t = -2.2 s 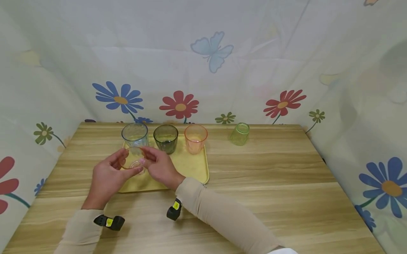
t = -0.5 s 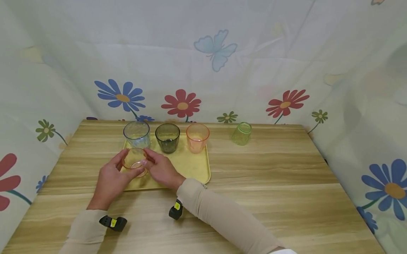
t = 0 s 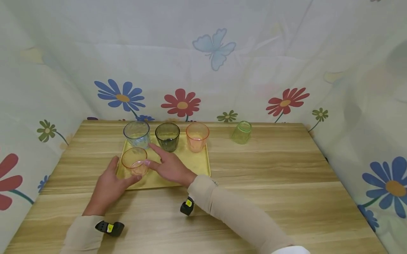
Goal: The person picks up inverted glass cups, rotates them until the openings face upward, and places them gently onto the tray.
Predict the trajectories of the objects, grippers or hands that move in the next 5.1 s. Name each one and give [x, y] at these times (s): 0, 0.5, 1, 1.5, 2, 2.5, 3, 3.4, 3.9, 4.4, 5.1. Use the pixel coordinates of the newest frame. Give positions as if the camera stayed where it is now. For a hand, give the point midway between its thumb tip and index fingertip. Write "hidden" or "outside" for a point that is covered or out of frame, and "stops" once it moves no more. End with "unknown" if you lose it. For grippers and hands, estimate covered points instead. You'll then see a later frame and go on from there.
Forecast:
light green glass cup: [242, 133] [242, 133] [242, 133] [240, 133] [239, 134] [239, 136] [239, 136] [239, 135] [235, 134] [229, 134] [220, 136]
left hand: [127, 164] [124, 168] [124, 168] [120, 167] [117, 168] stops
right hand: [144, 151] [164, 150] [195, 138] [223, 127] [234, 126] [232, 130] [232, 129] [232, 128] [228, 128] [224, 128] [215, 130]

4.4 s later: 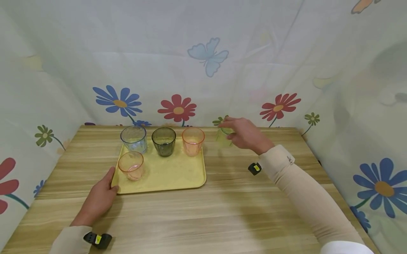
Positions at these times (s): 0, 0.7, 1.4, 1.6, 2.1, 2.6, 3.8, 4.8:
light green glass cup: [224, 137] [215, 139] [207, 141] [204, 142] [196, 144] [188, 145] [174, 144] [166, 142]
right hand: [219, 131] [210, 133] [201, 135] [199, 136] [191, 138] [184, 139] [175, 137] [170, 136]

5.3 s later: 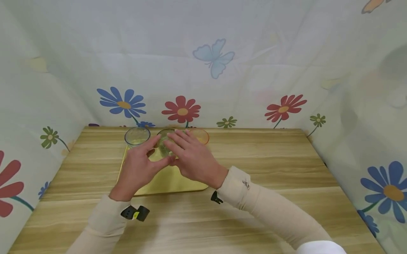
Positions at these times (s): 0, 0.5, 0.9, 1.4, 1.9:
light green glass cup: [165, 146] [168, 147] [169, 150] [169, 154] [169, 160]
left hand: [164, 146] [159, 143] [161, 147] [161, 151] [163, 155]
right hand: [165, 151] [168, 143] [168, 148] [167, 151] [168, 154]

